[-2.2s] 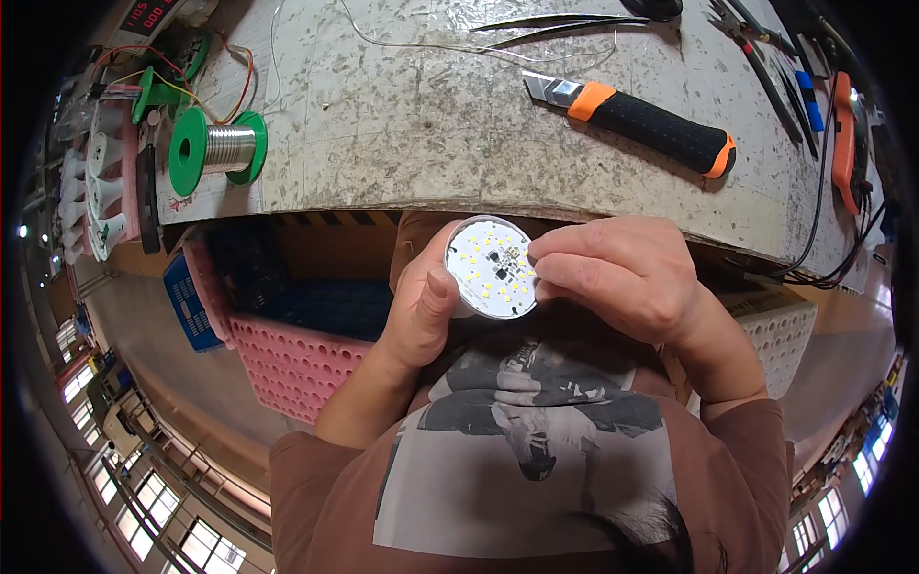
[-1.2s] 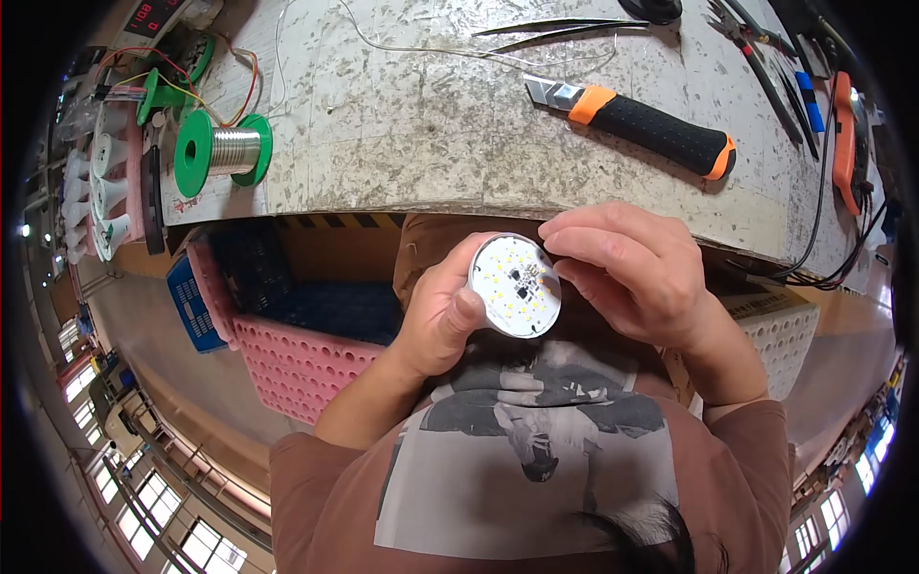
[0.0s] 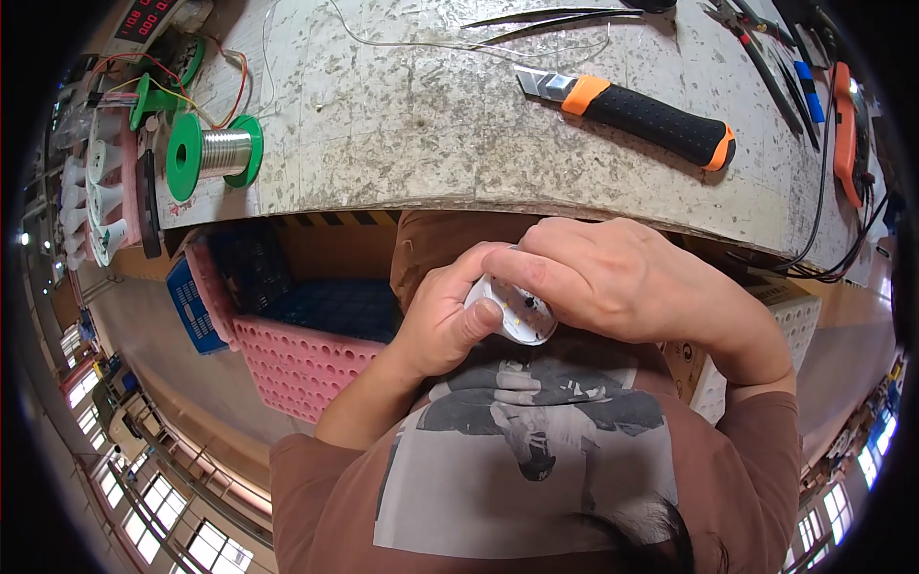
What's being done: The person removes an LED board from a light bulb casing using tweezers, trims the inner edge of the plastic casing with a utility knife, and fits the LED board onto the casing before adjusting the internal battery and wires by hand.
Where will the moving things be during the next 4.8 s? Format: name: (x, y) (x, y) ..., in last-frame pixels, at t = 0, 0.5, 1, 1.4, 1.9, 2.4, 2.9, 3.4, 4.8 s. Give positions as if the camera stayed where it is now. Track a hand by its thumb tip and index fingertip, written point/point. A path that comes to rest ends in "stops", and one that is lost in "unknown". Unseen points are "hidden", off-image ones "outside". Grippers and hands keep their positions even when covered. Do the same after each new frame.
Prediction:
round white LED board: (517, 307) (529, 313) (572, 262) (567, 263) (560, 256) (585, 173) (566, 129) stops
white plastic bulb casing: (503, 304) (502, 306) (494, 298) (493, 313) (493, 278) (476, 261) (489, 270) stops
blue battery with wires and small green circuit board: hidden hidden (484, 305) (483, 320) (481, 295) (473, 277) (487, 272) (499, 280) (491, 284)
left hand: (493, 310)/(520, 254) (490, 320)/(523, 263) (422, 307)/(508, 235) (346, 275)/(555, 242) (356, 228)/(522, 229) (369, 245)/(491, 213) (532, 354)/(461, 212) (545, 347)/(483, 227) (445, 312)/(476, 196)
right hand: (537, 299)/(504, 268) (561, 302)/(522, 269) (586, 247)/(558, 198) (591, 296)/(536, 219) (568, 332)/(517, 200) (574, 241)/(568, 105) (528, 269)/(521, 244) (519, 262)/(510, 251) (519, 242)/(531, 236)

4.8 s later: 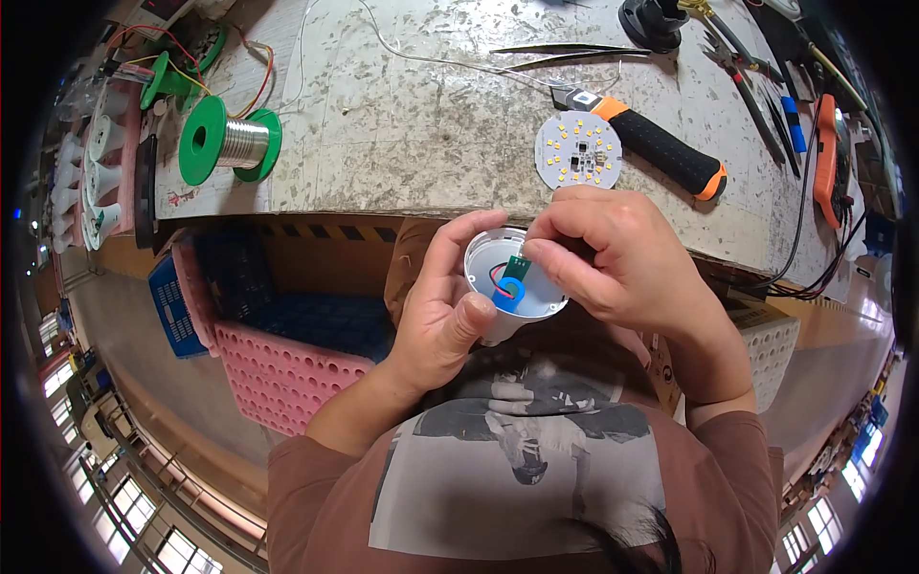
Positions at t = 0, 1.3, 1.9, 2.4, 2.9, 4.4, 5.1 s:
white plastic bulb casing: (514, 280) (527, 295) (516, 295) (512, 296) (512, 303) (514, 312) (512, 324)
blue battery with wires and small green circuit board: (508, 290) (529, 294) (528, 297) (520, 298) (519, 311) stops
left hand: (477, 309)/(493, 210) (518, 363)/(493, 258) (499, 292)/(502, 267) (487, 281)/(492, 261) (488, 298)/(493, 277) (499, 297)/(502, 285) (506, 302)/(515, 276)
right hand: (535, 253)/(544, 249) (525, 315)/(546, 241) (537, 317)/(533, 241) (532, 320)/(521, 244) (518, 341)/(521, 252) (521, 355)/(520, 264) (569, 405)/(552, 387)

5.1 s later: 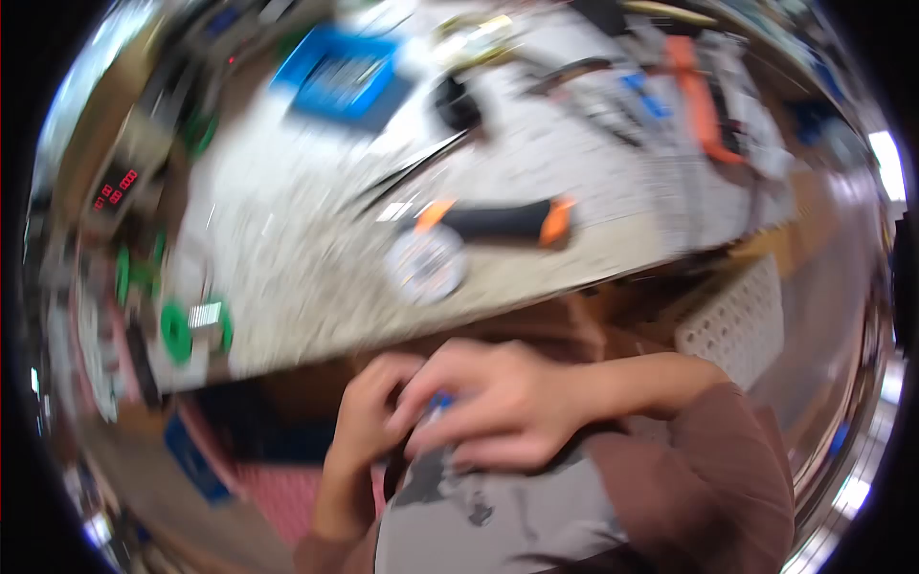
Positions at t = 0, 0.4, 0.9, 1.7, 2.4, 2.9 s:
white plastic bulb casing: (435, 410) (446, 393) (458, 378) (470, 387) (472, 367) (488, 384)
blue battery with wires and small green circuit board: (439, 402) (446, 391) (456, 391) (476, 390) (474, 376) (496, 385)
left hand: (426, 394)/(423, 374) (435, 381)/(432, 371) (459, 383)/(459, 376) (472, 379)/(469, 364) (453, 361)/(457, 346) (479, 382)/(479, 364)
right hand: (462, 463)/(425, 454) outside outside outside (546, 369)/(545, 379) (527, 379)/(523, 363)

